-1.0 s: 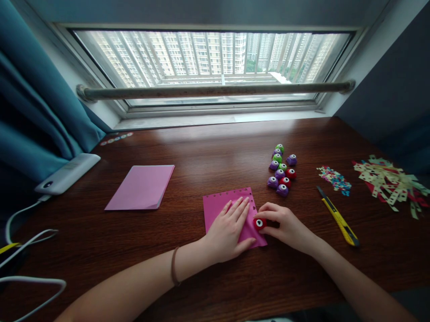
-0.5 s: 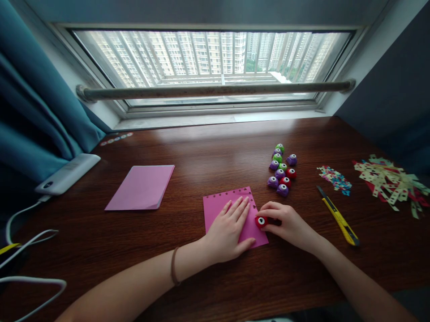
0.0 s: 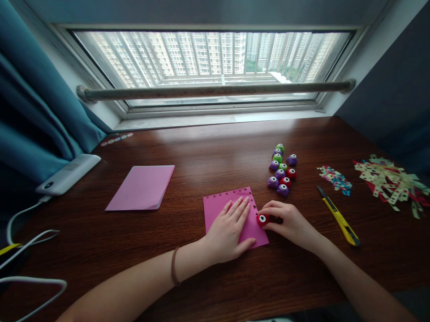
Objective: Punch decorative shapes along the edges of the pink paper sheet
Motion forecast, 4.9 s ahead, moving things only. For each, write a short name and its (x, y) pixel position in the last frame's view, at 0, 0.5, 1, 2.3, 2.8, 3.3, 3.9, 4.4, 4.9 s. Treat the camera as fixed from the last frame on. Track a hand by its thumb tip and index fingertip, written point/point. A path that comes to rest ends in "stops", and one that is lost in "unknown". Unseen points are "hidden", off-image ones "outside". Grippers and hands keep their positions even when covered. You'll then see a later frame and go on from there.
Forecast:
pink paper sheet with punched edges: (234, 218) (234, 218) (234, 218) (234, 218) (239, 215) (243, 200) (209, 291) (192, 297) (195, 294)
red craft punch: (263, 219) (262, 217) (263, 224) (262, 220) (265, 211) (278, 200) (243, 236) (230, 240) (237, 234)
right hand: (263, 225)/(258, 218) (263, 222)/(257, 215) (264, 227)/(256, 224) (264, 226)/(257, 220) (266, 219)/(262, 212) (277, 189)/(269, 193) (238, 210)/(234, 223) (228, 225)/(218, 234) (229, 246)/(212, 230)

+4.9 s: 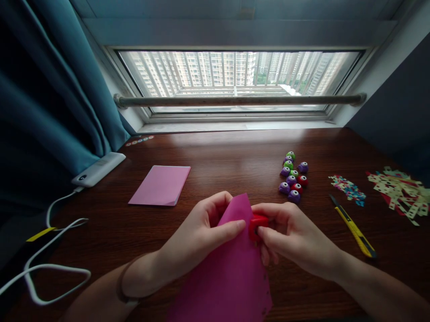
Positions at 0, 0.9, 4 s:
pink paper sheet with punched edges: (225, 271) (233, 269) (283, 275)
left hand: (250, 224)/(240, 219) (253, 226)/(243, 220) (262, 231)/(265, 217)
right hand: (252, 234)/(235, 221) (261, 211)/(248, 229) unknown

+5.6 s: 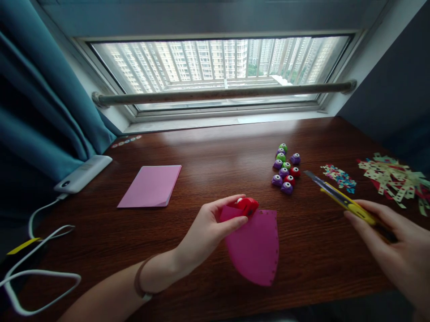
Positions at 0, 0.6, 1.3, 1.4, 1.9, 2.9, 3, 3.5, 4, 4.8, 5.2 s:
pink paper sheet with punched edges: (253, 243) (226, 186) (240, 205) (238, 206) (237, 205) (234, 199) (234, 198) (257, 225) (254, 226) (265, 210) (267, 210)
red craft punch: (247, 206) (253, 212) (269, 217) (265, 219) (288, 208) (290, 194) (288, 191) (294, 191) stops
tiny pink paper scrap: hidden hidden hidden hidden (265, 212) (259, 204) (259, 203) hidden hidden hidden (243, 239)
left hand: (249, 219)/(248, 198) (243, 219)/(261, 212) (242, 226)/(256, 222) (243, 228)/(257, 224) (240, 221)/(255, 218) (241, 215)/(246, 213) (242, 213)/(243, 213) (247, 238)/(254, 214) (240, 257)/(256, 233) (244, 240)/(241, 249) (241, 236)/(241, 244)

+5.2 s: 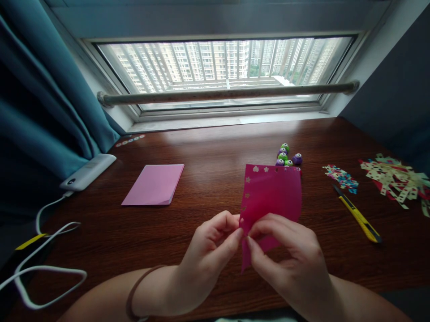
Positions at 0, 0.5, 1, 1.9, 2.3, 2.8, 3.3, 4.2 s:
pink paper sheet with punched edges: (270, 207) (270, 207) (243, 180) (236, 192) (237, 193) (252, 216) (257, 221) (257, 221)
cluster of purple, green and red craft punches: (288, 157) (288, 157) (288, 157) (288, 157) (288, 157) (299, 161) (291, 162) (249, 156)
tiny pink paper scrap: (247, 235) (256, 232) (337, 199) hidden hidden hidden hidden hidden
left hand: (245, 232)/(246, 240) (242, 221)/(241, 230) (238, 216)/(242, 210) (257, 224)/(260, 208) (248, 217)/(245, 205) (259, 259)/(264, 234) (258, 210)/(263, 195) (252, 174)/(266, 173)
right hand: (250, 239)/(252, 246) (259, 237)/(259, 241) (342, 196)/(349, 192) (362, 177)/(365, 176) (298, 193)/(310, 169) (270, 176)/(272, 161) (283, 149)/(286, 141) (239, 138)/(237, 142)

